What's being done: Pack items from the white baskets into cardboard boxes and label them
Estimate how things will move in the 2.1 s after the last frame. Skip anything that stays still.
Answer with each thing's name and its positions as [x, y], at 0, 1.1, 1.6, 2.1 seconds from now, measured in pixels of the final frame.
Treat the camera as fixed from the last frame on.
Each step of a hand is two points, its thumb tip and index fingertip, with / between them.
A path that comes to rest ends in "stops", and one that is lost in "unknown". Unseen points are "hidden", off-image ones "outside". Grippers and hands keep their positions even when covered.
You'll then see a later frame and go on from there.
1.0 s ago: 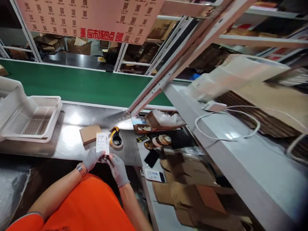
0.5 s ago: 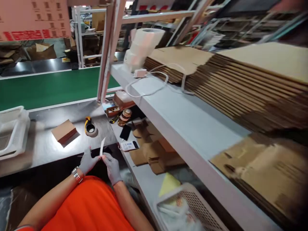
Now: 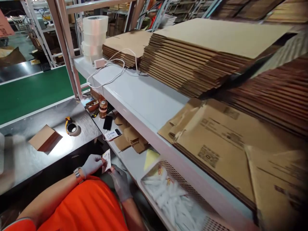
white shipping label: [106, 160] [98, 159] [83, 149] [52, 140]
left hand: [106, 161]/[106, 167] [97, 155]/[96, 159] [77, 159]/[80, 161] [48, 149]/[50, 151]

